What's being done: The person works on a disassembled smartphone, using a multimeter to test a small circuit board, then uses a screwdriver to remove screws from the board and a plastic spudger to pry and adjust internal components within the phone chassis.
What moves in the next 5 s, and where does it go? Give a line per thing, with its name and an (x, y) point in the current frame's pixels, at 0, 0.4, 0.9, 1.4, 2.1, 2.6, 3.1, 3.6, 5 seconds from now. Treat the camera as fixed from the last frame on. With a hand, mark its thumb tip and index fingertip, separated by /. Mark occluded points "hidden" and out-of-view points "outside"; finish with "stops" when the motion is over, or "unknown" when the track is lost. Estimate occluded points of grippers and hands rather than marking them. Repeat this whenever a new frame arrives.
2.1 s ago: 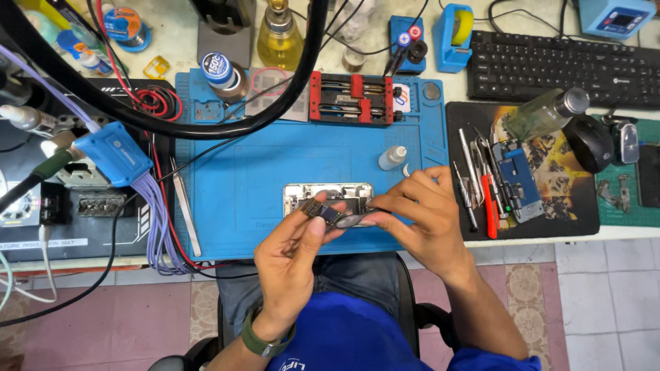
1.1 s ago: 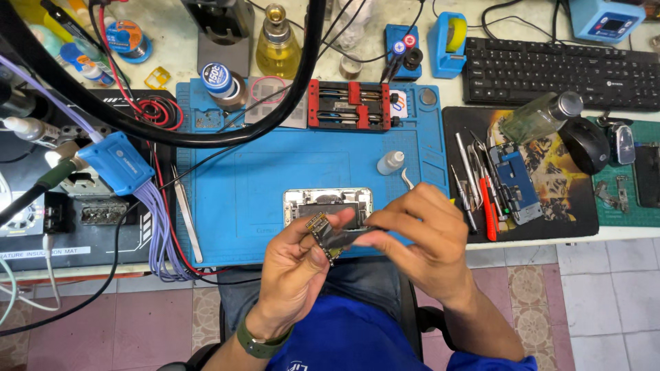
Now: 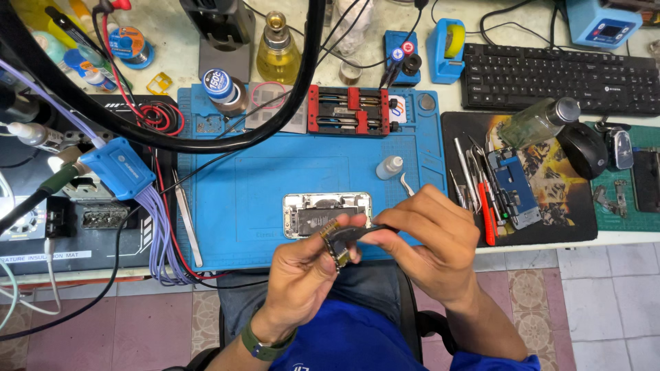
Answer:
small phone circuit board: (336, 243) (334, 247) (332, 243) (335, 245) (283, 226) (285, 223) (277, 226) (283, 234) (315, 243)
black brush with yellow-tipped handle: (373, 229) (351, 243) (354, 233) (348, 240) (342, 261) (330, 245) (361, 207) (373, 224) (378, 238)
left hand: (328, 259)/(340, 223) (331, 265)/(337, 216) (328, 259)/(337, 218) (324, 260)/(335, 222) (287, 245)/(289, 196) (281, 238)/(287, 204) (278, 241)/(283, 211) (284, 242)/(289, 210) (313, 258)/(318, 229)
right hand: (362, 238)/(379, 220) (357, 240)/(374, 222) (357, 237)/(376, 217) (350, 231)/(379, 212) (343, 265)/(360, 254) (336, 265)/(352, 253) (348, 239)/(368, 234) (359, 226)/(376, 212) (369, 207)/(386, 215)

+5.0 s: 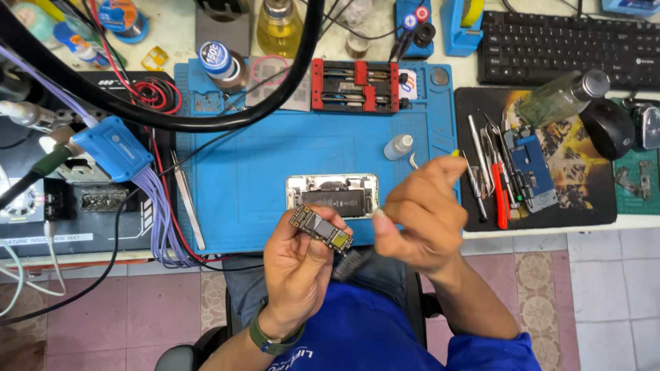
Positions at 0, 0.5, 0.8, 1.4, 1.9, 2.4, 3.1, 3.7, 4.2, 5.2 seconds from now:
small phone circuit board: (321, 229) (326, 235) (324, 234) (312, 233) (312, 230) (312, 239) (323, 235) (309, 235) (322, 241) (333, 240)
black brush with yellow-tipped handle: (387, 225) (394, 198) (398, 203) (381, 255) (369, 247) (382, 212) (389, 203) (372, 225) (379, 208) (368, 209)
left hand: (319, 244)/(324, 215) (326, 249)/(329, 221) (326, 251)/(330, 222) (312, 245)/(318, 213) (312, 244)/(314, 212) (307, 256)/(321, 220) (320, 250)/(329, 216) (304, 249)/(311, 219) (313, 258)/(322, 214) (323, 253)/(326, 206)
right hand: (378, 193)/(395, 201) (371, 198)/(391, 202) (366, 189)/(387, 200) (361, 229)/(378, 236) (358, 222)/(378, 231) (369, 186)/(388, 209) (372, 183)/(388, 204) (355, 189)/(379, 211) (360, 178)/(380, 197) (350, 165)/(375, 186)

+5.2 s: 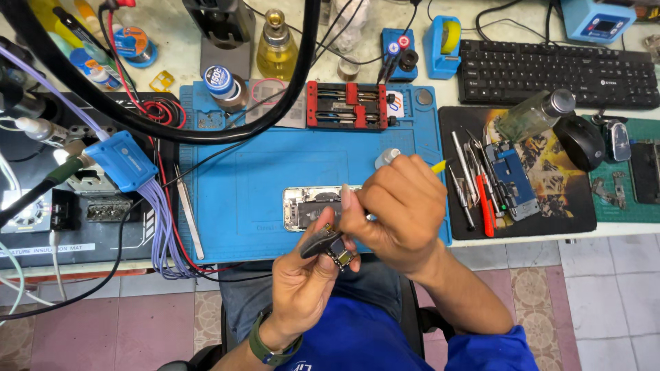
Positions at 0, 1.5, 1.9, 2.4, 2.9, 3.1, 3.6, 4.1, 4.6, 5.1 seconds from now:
small phone circuit board: (336, 247) (315, 227) (315, 236) (317, 242) (325, 245) (334, 246) (308, 242) (295, 240) (296, 252) (318, 246)
black brush with yellow-tipped handle: (369, 215) (424, 199) stops
left hand: (327, 260)/(330, 216) (311, 238)/(301, 213) (315, 242)/(309, 228) (326, 236)/(315, 240) (335, 235)/(321, 246) (307, 224)/(330, 229) (265, 207)/(318, 183) (249, 212)/(313, 189) (253, 214)/(313, 192) (278, 214)/(331, 197)
right hand: (353, 177)/(375, 195) (339, 234)/(340, 224) (329, 257)/(331, 241) (346, 261)/(339, 252) (358, 255)/(349, 246) (357, 245)/(347, 240) (286, 165)/(288, 141) (279, 166)/(278, 142) (276, 200)/(274, 180) (331, 229)/(335, 211)

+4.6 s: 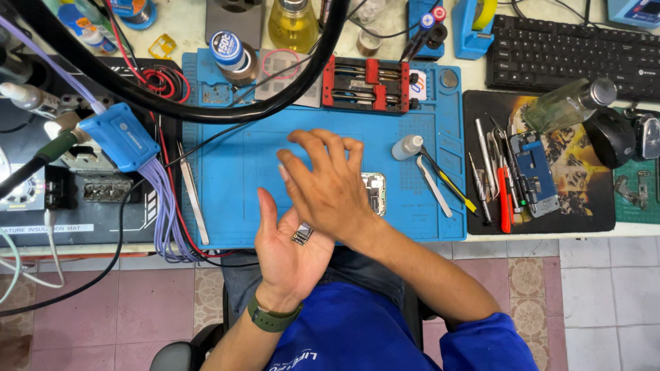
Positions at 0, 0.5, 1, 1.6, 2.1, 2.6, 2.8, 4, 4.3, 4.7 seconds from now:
small phone circuit board: (304, 232) (328, 227) (339, 238) (327, 233) (335, 223) (345, 222) (339, 225) (348, 234) (376, 207) (379, 205)
left hand: (258, 189)/(324, 168) (286, 192)/(344, 174) (330, 216)/(334, 196) (335, 208)/(326, 200) (354, 218)/(344, 211) (356, 217)/(344, 212) (342, 204)/(335, 213) (335, 226)/(335, 214) (299, 199)/(293, 188) (314, 206)/(305, 182)
right hand: (284, 175)/(283, 153) (344, 211)/(349, 192) (380, 198)/(373, 198) (353, 213)/(354, 220) (365, 218)/(363, 206) (365, 222)/(378, 210) (366, 223)/(381, 211) (363, 243)/(365, 222) (384, 216)/(387, 198) (328, 196)/(334, 189)

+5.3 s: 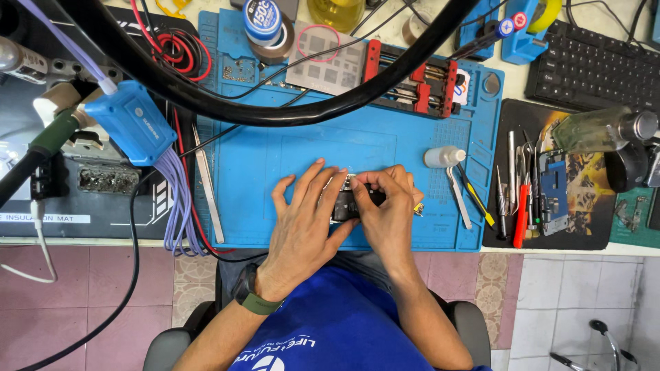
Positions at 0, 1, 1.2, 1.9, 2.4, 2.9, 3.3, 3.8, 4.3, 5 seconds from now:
small phone circuit board: (417, 208) (415, 207) (414, 207) (420, 205) (420, 201) (420, 198) stops
left hand: (353, 224)/(343, 171) (346, 188)/(349, 171) (345, 188)/(350, 169) (343, 189)/(350, 182) (343, 189)/(348, 180) (342, 188)/(346, 178) (354, 191)/(345, 187) (346, 189)/(341, 183) (345, 191)/(341, 184) (344, 195)/(340, 188)
right hand: (352, 182)/(356, 181) (349, 181)/(354, 182) (348, 185)/(353, 183) (350, 197)/(356, 186) (359, 187)/(362, 179) (356, 180)/(357, 175) (352, 183)/(352, 176) stops

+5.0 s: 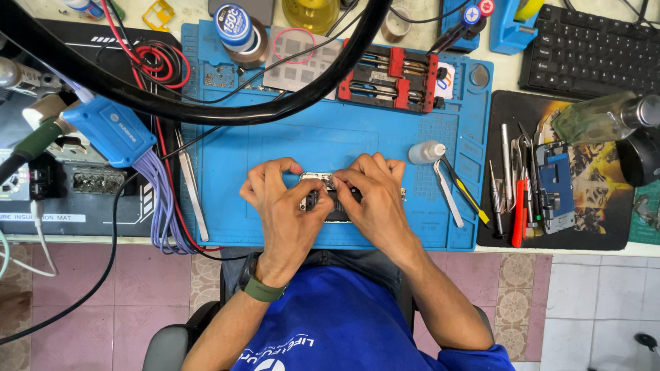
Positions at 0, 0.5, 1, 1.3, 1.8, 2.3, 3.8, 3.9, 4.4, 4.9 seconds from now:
left hand: (327, 194)/(323, 187) (324, 195)/(321, 187) (324, 199)/(321, 190) (324, 199)/(319, 190) (321, 207)/(316, 196) (321, 205)/(316, 195) (331, 194)/(311, 198) (334, 192)/(315, 197) (322, 193)/(315, 194) (321, 195)/(314, 192)
right hand: (333, 183)/(334, 178) (333, 189)/(336, 180) (333, 186)/(335, 180) (331, 188)/(334, 181) (330, 187)/(333, 186) (334, 196)/(335, 184) (334, 212)/(333, 192) (335, 211)/(333, 190) (338, 211)/(335, 187) (338, 211)/(336, 186)

